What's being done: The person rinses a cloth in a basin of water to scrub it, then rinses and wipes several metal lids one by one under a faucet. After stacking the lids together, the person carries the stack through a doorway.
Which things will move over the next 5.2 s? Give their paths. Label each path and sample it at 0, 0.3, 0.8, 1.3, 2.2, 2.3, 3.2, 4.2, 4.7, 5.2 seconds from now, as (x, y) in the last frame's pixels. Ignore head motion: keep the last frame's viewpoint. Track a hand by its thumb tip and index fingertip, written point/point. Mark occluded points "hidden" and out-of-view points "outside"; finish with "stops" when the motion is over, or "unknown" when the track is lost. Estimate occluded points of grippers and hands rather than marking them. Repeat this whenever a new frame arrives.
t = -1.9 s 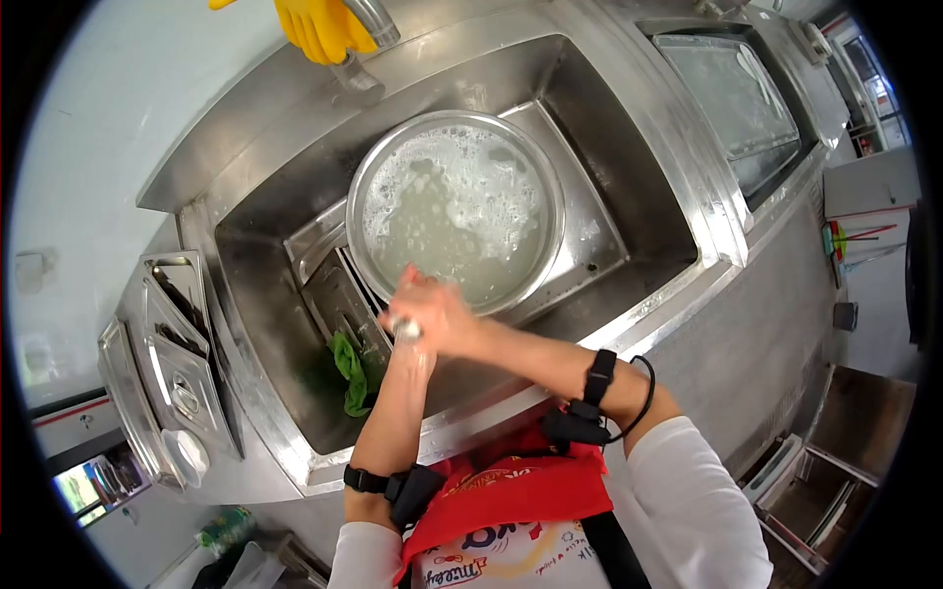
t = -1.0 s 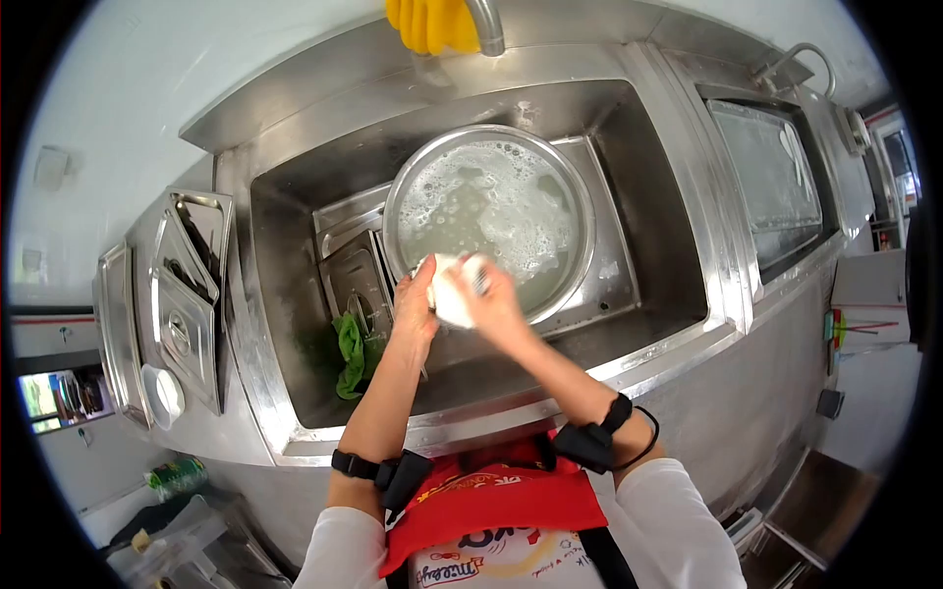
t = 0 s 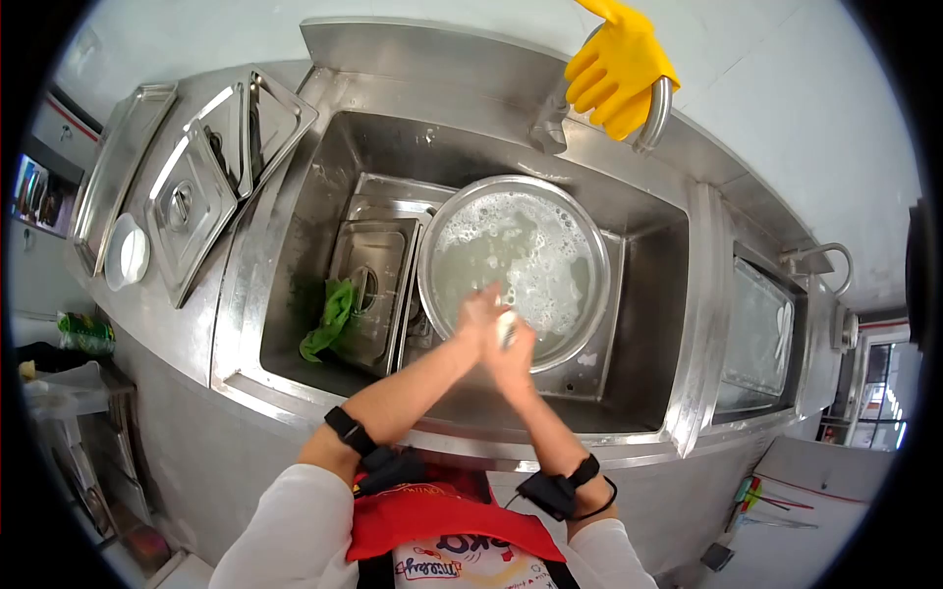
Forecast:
white cloth with dark trim: (505, 327) (512, 323) (514, 311) (493, 330) (503, 320) (462, 336) (528, 323) (529, 313) (484, 312) (500, 303)
left hand: (498, 293)/(499, 296) (496, 289)/(505, 297) (502, 295)/(512, 305) (492, 295)/(501, 302) (487, 292)/(484, 289) (476, 288)/(472, 292) (504, 319)/(515, 306) (490, 305)/(486, 294) (482, 292)/(490, 299) (487, 284)/(480, 283)
right hand: (483, 323)/(492, 317) (490, 320)/(497, 313) (498, 304)/(506, 294) (474, 326)/(486, 315) (524, 301)/(519, 300) (461, 342)/(467, 325) (550, 293)/(535, 289) (564, 309)/(555, 300) (489, 299)/(498, 297) (534, 315)/(541, 300)

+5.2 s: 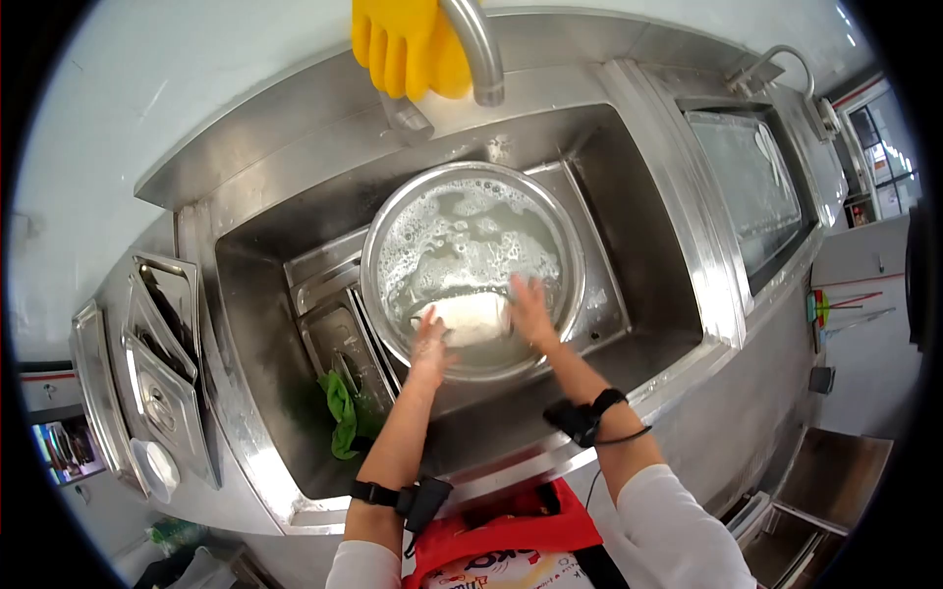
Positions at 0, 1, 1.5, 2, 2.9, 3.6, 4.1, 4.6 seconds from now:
white cloth with dark trim: (470, 318) (459, 334) (433, 377) (464, 326) (450, 340) (465, 332) (454, 334) (471, 325)
left hand: (442, 315)/(439, 312) (429, 316)/(435, 318) (442, 313)/(460, 321) (431, 317)/(440, 327) (432, 320)/(462, 326) (421, 322)/(433, 325) (434, 324)/(452, 329) (423, 332)/(416, 324)
right hand: (513, 303)/(512, 285) (461, 308)/(469, 290) (417, 378)/(422, 366) (479, 306)/(486, 293) (455, 343)/(454, 334) (486, 309)/(499, 289) (440, 326)/(443, 322) (490, 338)/(483, 318)

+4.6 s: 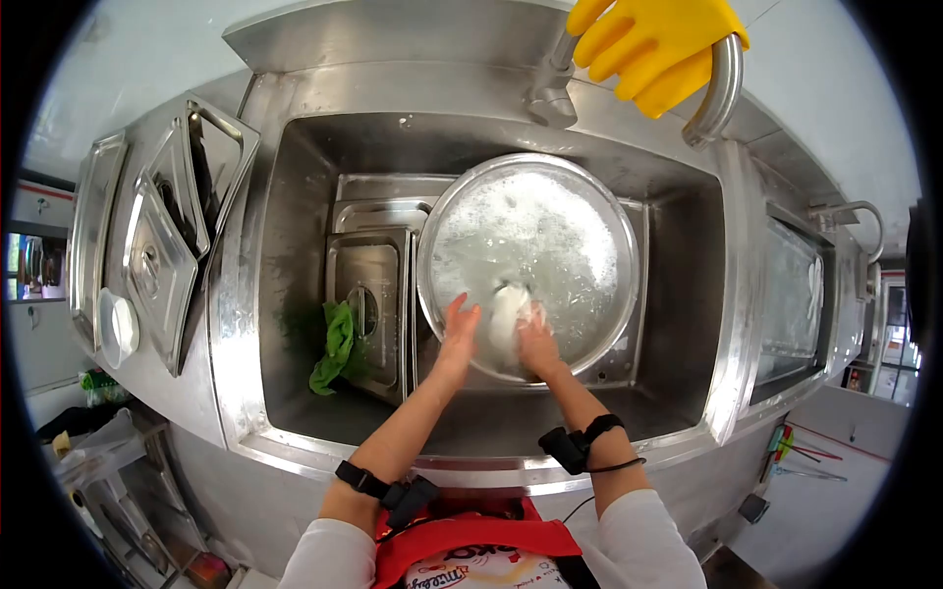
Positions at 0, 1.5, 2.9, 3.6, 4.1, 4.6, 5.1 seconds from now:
white cloth with dark trim: (508, 318) (487, 330) (377, 326) stops
round steel basin: (528, 267) (528, 267) (528, 268) (537, 300) (541, 313) (514, 346) (551, 359)
left hand: (475, 310)/(465, 297) (498, 381)/(492, 351) (446, 363)/(437, 353) (453, 360)/(454, 352) (454, 368)/(451, 358) (434, 336)/(442, 339) (538, 367)/(537, 366)
right hand: (520, 338)/(521, 316) (463, 333)/(462, 326) (575, 363)/(571, 358) (579, 402)/(573, 399) (591, 407)/(586, 404) (609, 380)/(604, 381) (616, 390)/(616, 393)

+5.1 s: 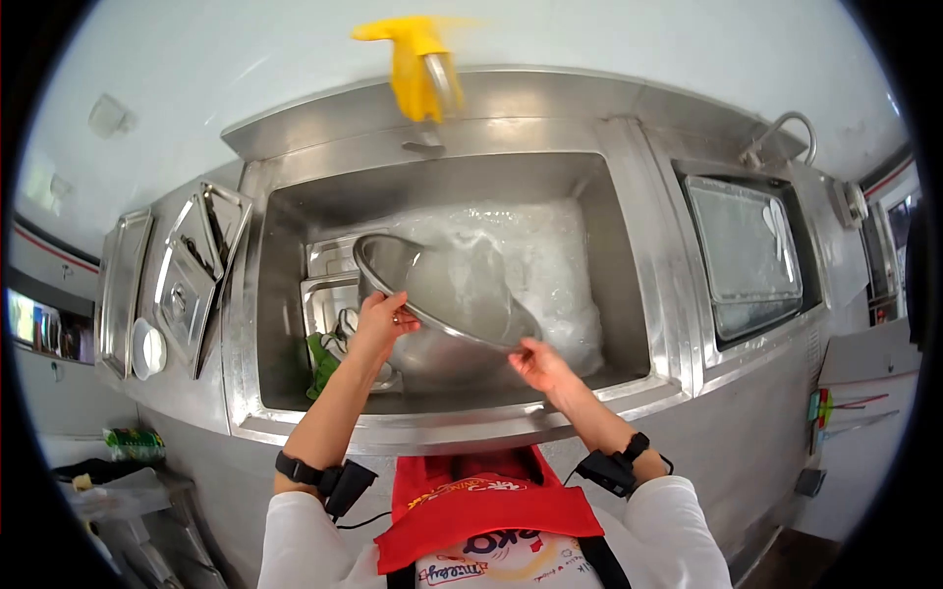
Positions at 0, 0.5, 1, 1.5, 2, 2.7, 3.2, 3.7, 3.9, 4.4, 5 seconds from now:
round steel basin: (446, 312) (446, 278) (450, 287) (458, 274) (471, 282) (482, 275) stops
left hand: (403, 292)/(407, 295) (508, 288)/(503, 300) (463, 288)/(454, 300) (399, 316)/(396, 317) (403, 334)/(406, 336) (419, 322)/(419, 327) (425, 299)/(417, 301) (446, 143)/(459, 147) (457, 136)/(465, 145) (451, 138)/(452, 147) (366, 336)/(353, 330)
right hand: (520, 338)/(521, 341) (501, 370)/(513, 376) (518, 344)/(510, 357) (521, 221)/(516, 211) (400, 154)/(396, 145) (480, 157)/(481, 165) (447, 154)/(443, 154) (538, 262)/(532, 255) (560, 275)/(554, 270) (558, 272)/(555, 270) (456, 158)/(448, 165)

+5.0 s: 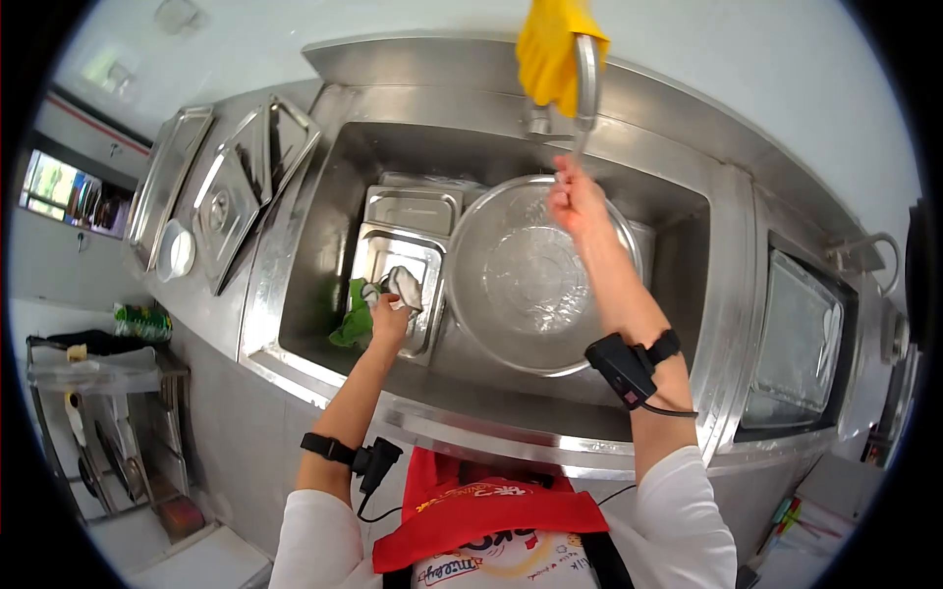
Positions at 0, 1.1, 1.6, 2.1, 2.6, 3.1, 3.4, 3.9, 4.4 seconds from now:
white cloth with dark trim: (398, 290) (394, 338) stops
rectangular steel lid: (396, 289) (392, 286) (395, 286) (366, 294) (307, 278) (529, 281) (545, 278) (538, 282) (538, 278)
rectangular steel lid: hidden hidden hidden hidden (312, 278) (523, 296) (541, 289) (527, 289) (500, 295)
left hand: (408, 310)/(395, 297) (411, 253)/(413, 234) (414, 252)/(418, 220) (370, 272)/(365, 262) (244, 254)/(243, 244) (472, 273)/(465, 280) (509, 274)/(496, 294) (486, 264)/(481, 297) (460, 279)/(454, 306)
right hand: (568, 159)/(557, 163) (534, 295)/(533, 292) (561, 327)/(559, 322) (551, 325)/(547, 322) (565, 331)/(559, 327) (599, 347)/(593, 343) (555, 349)/(558, 332) (546, 322)/(570, 301) (566, 321)/(575, 315)

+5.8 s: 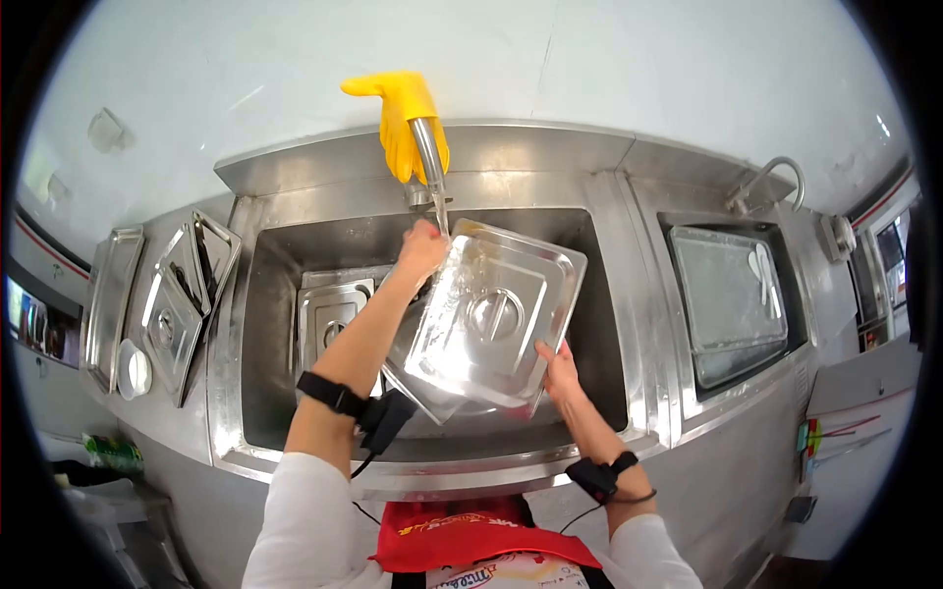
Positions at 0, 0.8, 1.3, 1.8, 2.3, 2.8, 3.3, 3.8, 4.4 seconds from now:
rectangular steel lid: (495, 315) (418, 305) (470, 319) (434, 319) (497, 285) (448, 290) (345, 336) (239, 403) (194, 445)
rectangular steel lid: (445, 365) (445, 365) (445, 365) (445, 365) (445, 365) (445, 365) (445, 365) (389, 377) (379, 379)
left hand: (445, 236)/(433, 238) (360, 272)/(347, 262) (389, 270)/(417, 295) (374, 355)/(374, 339) (430, 271)/(438, 272) (374, 298)/(382, 295) (290, 376)/(293, 383) (240, 466)/(237, 449) (204, 513)/(198, 504)
right hand: (537, 347)/(543, 332) (472, 298)/(470, 288) (523, 326)/(524, 311) (511, 396)/(502, 372) (560, 400)/(556, 391) (551, 396)/(545, 390) (485, 383)/(486, 387) (465, 371)/(469, 375) (494, 375)/(493, 367)

